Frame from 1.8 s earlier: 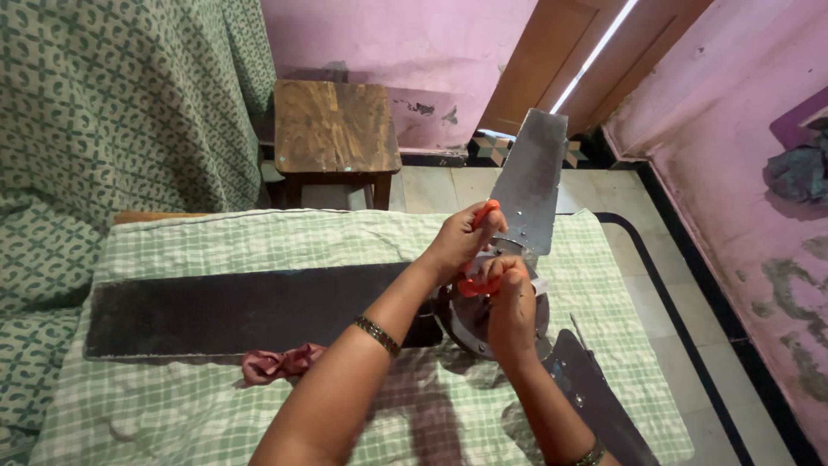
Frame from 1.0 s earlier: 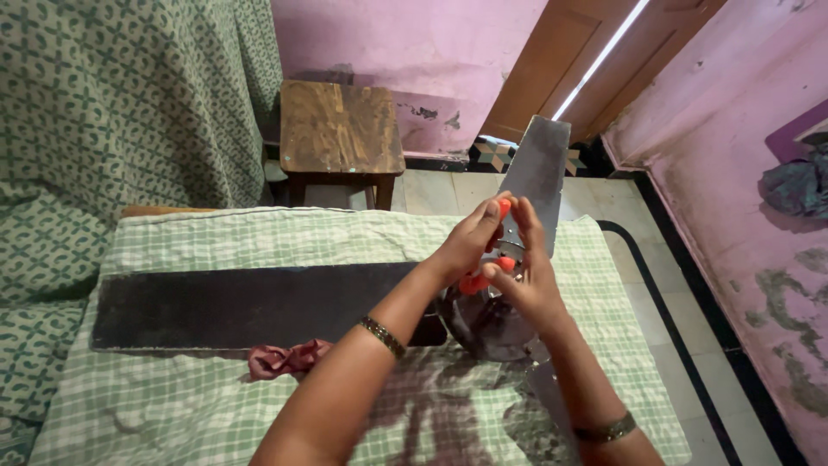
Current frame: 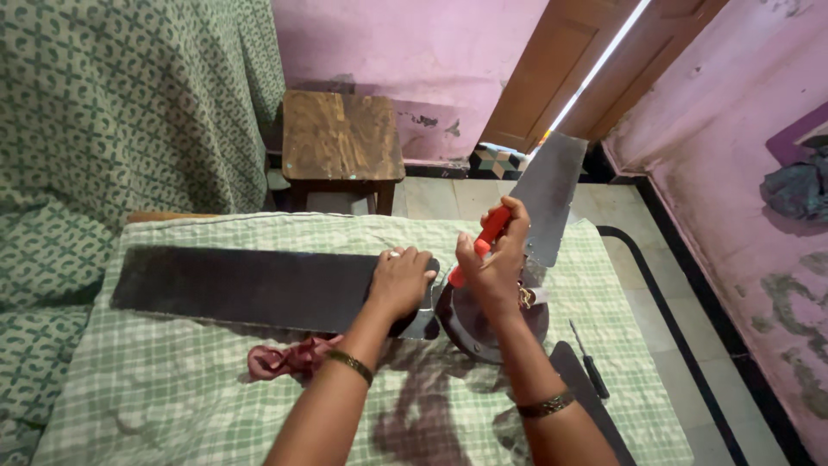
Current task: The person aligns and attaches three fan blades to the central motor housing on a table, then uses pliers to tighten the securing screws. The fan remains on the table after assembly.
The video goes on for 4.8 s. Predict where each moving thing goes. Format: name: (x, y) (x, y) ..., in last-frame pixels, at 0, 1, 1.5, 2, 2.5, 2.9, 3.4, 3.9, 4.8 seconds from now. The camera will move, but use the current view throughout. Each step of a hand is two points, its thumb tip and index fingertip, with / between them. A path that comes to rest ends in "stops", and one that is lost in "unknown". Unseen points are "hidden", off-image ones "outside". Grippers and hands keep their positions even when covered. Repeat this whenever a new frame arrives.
orange-handled pliers: (479, 249) (462, 252) (457, 272) (456, 279) (466, 271) (467, 274) (457, 264) (461, 266) (496, 296)
left hand: (434, 272)/(428, 259) (469, 274)/(455, 237) (465, 282)/(454, 259) (407, 287)/(390, 267) (410, 292)/(395, 270) (460, 303)/(451, 278) (458, 287)/(449, 274) (459, 266)/(452, 248) (489, 286)/(478, 273)
right hand: (462, 237)/(502, 197) (467, 264)/(508, 205) (476, 249)/(431, 244) (464, 256)/(450, 238) (484, 290)/(492, 272) (482, 306)/(488, 270) (491, 239)/(476, 233) (493, 250)/(485, 240) (519, 272)/(493, 285)

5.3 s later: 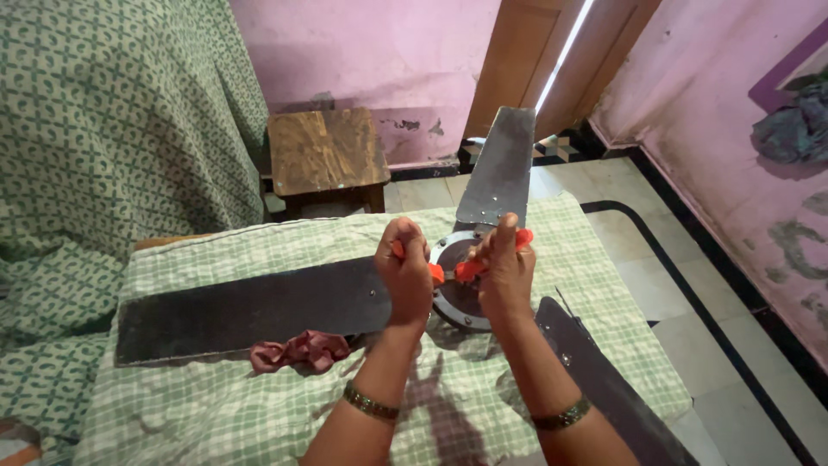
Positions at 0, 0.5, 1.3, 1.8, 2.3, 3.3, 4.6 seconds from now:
orange-handled pliers: (455, 263) (455, 259) (458, 257) (458, 257) (459, 262) (460, 242) (444, 250)
left hand: (408, 220)/(418, 245) (445, 216)/(443, 230) (452, 214)/(450, 222) (455, 214)/(452, 220) (432, 216)/(418, 169) (399, 264)/(387, 245) (400, 267)/(386, 247)
right hand: (515, 214)/(496, 244) (475, 224)/(464, 248) (473, 226)/(464, 248) (475, 225)/(465, 248) (477, 228)/(440, 188) (475, 214)/(469, 199) (482, 222)/(424, 209)

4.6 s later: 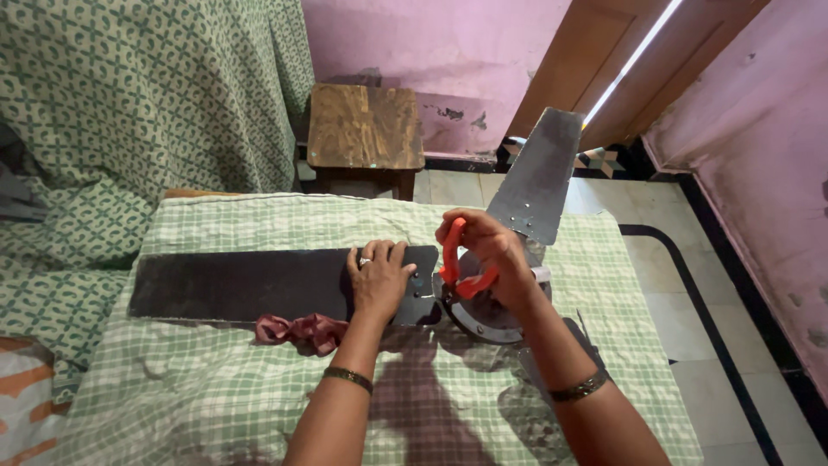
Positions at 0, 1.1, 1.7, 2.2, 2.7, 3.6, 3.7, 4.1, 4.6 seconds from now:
orange-handled pliers: (462, 264) (463, 261) (472, 263) (473, 264) (469, 264) (479, 261) (491, 254) (481, 270) (514, 289)
right hand: (508, 244)/(448, 216) (507, 233)/(449, 214) (532, 240)/(460, 216) (536, 243)/(465, 218) (519, 261)/(450, 224) (502, 267)/(455, 245) (516, 234)/(487, 219) (495, 251)/(481, 234) (573, 268)/(553, 252)

